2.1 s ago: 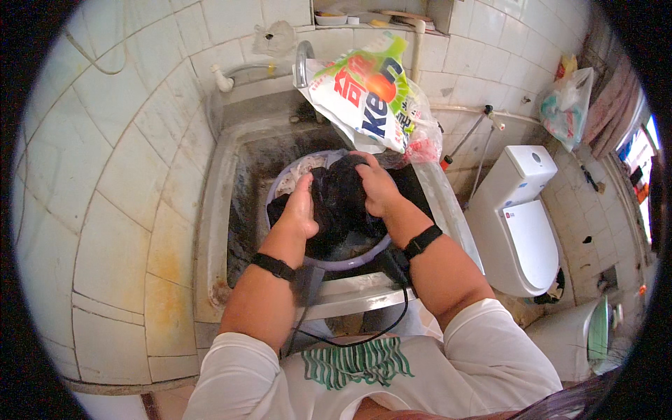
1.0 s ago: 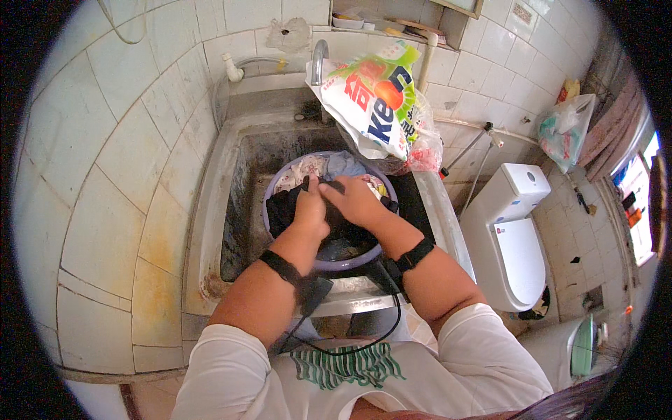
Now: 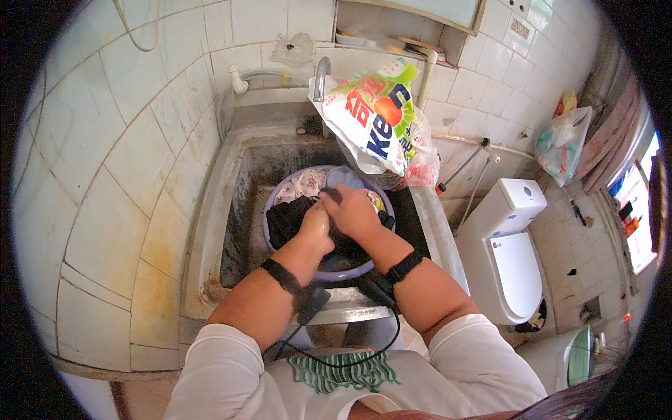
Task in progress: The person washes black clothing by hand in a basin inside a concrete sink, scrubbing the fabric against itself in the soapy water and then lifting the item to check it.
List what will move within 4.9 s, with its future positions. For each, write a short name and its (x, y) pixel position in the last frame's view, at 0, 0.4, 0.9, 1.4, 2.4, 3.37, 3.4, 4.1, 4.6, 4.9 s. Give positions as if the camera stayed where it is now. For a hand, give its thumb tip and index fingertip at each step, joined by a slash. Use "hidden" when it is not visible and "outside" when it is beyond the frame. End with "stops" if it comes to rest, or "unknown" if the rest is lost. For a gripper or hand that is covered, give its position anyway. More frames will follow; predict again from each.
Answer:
right hand: (322, 201)/(333, 196) (326, 199)/(334, 195) (335, 190)/(346, 188) (323, 201)/(331, 196) (331, 194)/(343, 191) (315, 215)/(322, 205) (318, 210)/(325, 201) (333, 195)/(343, 190) (315, 211)/(322, 200) (333, 196)/(343, 192)

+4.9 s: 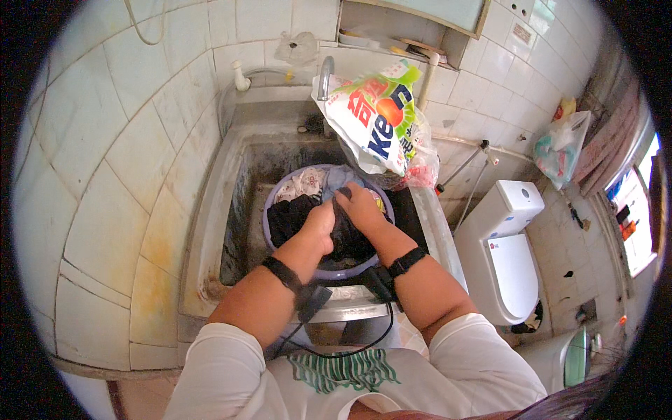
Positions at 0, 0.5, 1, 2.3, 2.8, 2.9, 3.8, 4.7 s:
black garment: (345, 231) (346, 232) (332, 251) (325, 238) (328, 240) (327, 242) (337, 232) (334, 240)
left hand: (342, 193)/(353, 205) (331, 193)/(346, 199) (317, 197)/(331, 201) (333, 230)/(329, 221) (324, 241)/(321, 231) (324, 244)/(320, 233) (317, 187)/(331, 189) (317, 191)/(332, 191)
right hand: (337, 195)/(347, 191) (331, 199)/(339, 193) (314, 214)/(322, 204) (344, 249)/(337, 239) (349, 262)/(338, 254) (347, 261)/(338, 255) (322, 206)/(331, 194) (314, 210)/(322, 202)

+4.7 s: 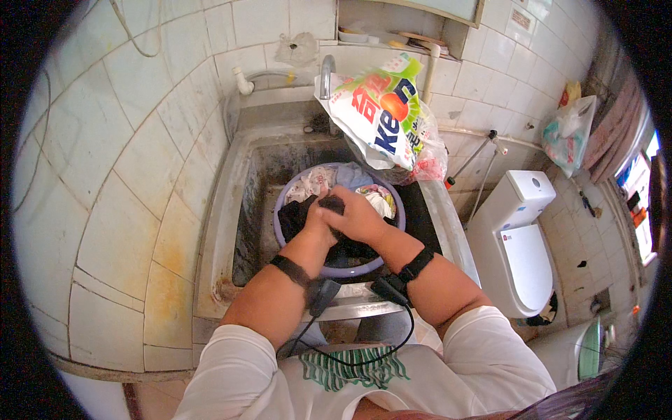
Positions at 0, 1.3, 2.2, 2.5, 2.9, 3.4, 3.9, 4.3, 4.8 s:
black garment: (344, 237) (347, 234) (349, 224) (343, 235) (352, 219) (319, 210) (329, 225) (338, 234) (355, 209)
left hand: (325, 189)/(340, 189) (332, 189)/(350, 193) (333, 188)/(351, 192) (329, 191)/(346, 194) (350, 189)/(352, 190) (284, 175)/(274, 158) (326, 208)/(325, 190) (339, 241)/(337, 226) (341, 223)/(338, 202)
right hand: (322, 208)/(330, 200) (333, 197)/(340, 194) (343, 189)/(350, 189) (330, 201)/(337, 195) (359, 181)/(366, 183) (358, 220)/(353, 206) (355, 232)/(346, 220) (355, 255)/(355, 249) (375, 170)/(367, 169)

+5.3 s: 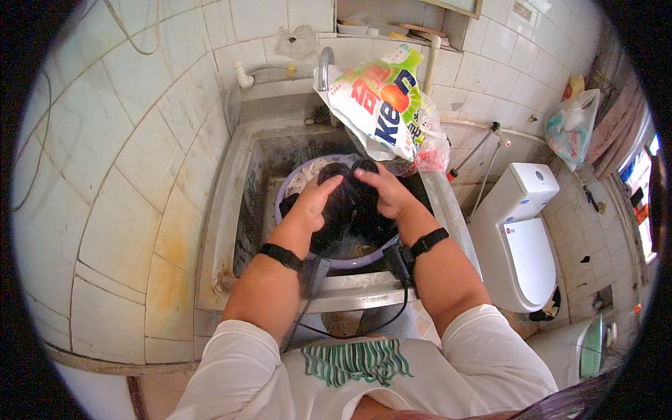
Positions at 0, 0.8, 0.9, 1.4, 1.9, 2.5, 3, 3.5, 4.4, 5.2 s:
black garment: (351, 202) (359, 212) (358, 213) (360, 216) (356, 215) (359, 212) (354, 208) (340, 198) (334, 191) (348, 229)
left hand: (343, 177)/(345, 173) (344, 175)/(350, 179) (340, 174)/(348, 179) (341, 178)/(358, 187) (344, 178)/(361, 187) (341, 176)/(355, 188) (328, 167)/(339, 177) (307, 157)/(320, 163) (294, 151)/(286, 158) (337, 241)/(341, 226)
right hand: (363, 167)/(357, 162) (353, 179)/(362, 168) (351, 181)/(359, 170) (351, 180)/(360, 168) (351, 180)/(360, 169) (355, 183)/(365, 173) (362, 176)/(371, 166) (357, 176)/(358, 180) (359, 186)/(361, 175) (365, 246)/(358, 239)

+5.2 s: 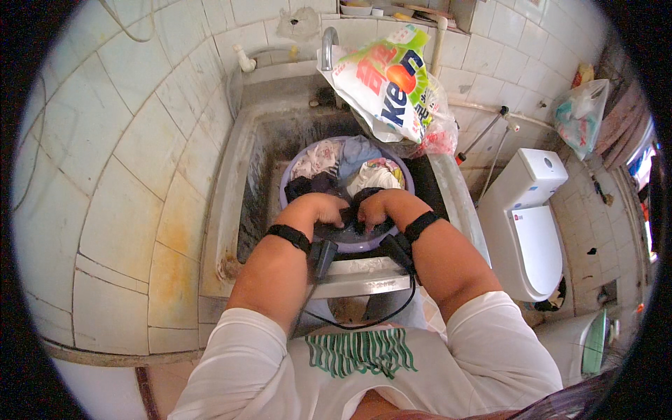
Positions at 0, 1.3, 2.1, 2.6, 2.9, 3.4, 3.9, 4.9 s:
black garment: (352, 213) (360, 198) (351, 217) (347, 219) (361, 200) (360, 196) (348, 181) (359, 203)
left hand: (341, 226)/(344, 210) (338, 153)/(349, 159) (331, 164)/(347, 166) (330, 162)/(347, 163) (344, 162)/(362, 169) (345, 156)/(357, 164) (320, 145)/(305, 147) (340, 154)/(356, 158)
right hand: (369, 230)/(362, 223) (354, 162)/(360, 159) (325, 176)/(331, 169) (332, 172)/(338, 169) (352, 159)/(357, 159) (356, 154)/(364, 160) (369, 145)/(365, 149) (352, 159)/(359, 157)

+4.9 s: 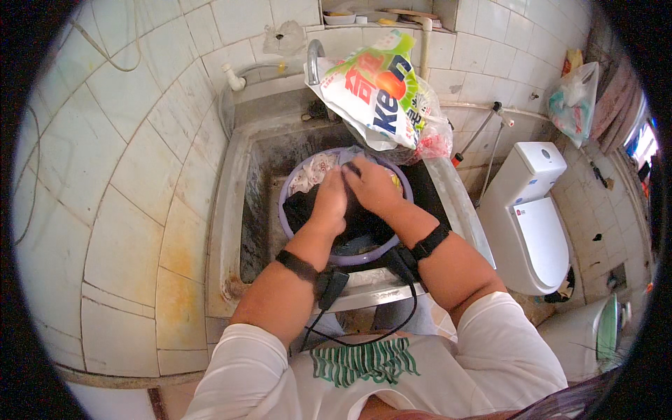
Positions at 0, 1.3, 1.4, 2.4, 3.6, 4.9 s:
black garment: (357, 214) (346, 187) (347, 188) (347, 199) (351, 217) (360, 205)
left hand: (334, 167)/(350, 169) (376, 221)/(378, 220) (377, 227)/(377, 223) (336, 188)/(338, 195) (347, 185)/(349, 184) (338, 163)/(351, 171)
right hand: (346, 171)/(353, 168) (358, 156)/(352, 154) (358, 157)/(352, 154) (357, 180)/(357, 172) (360, 231)/(363, 227) (351, 165)/(359, 167)

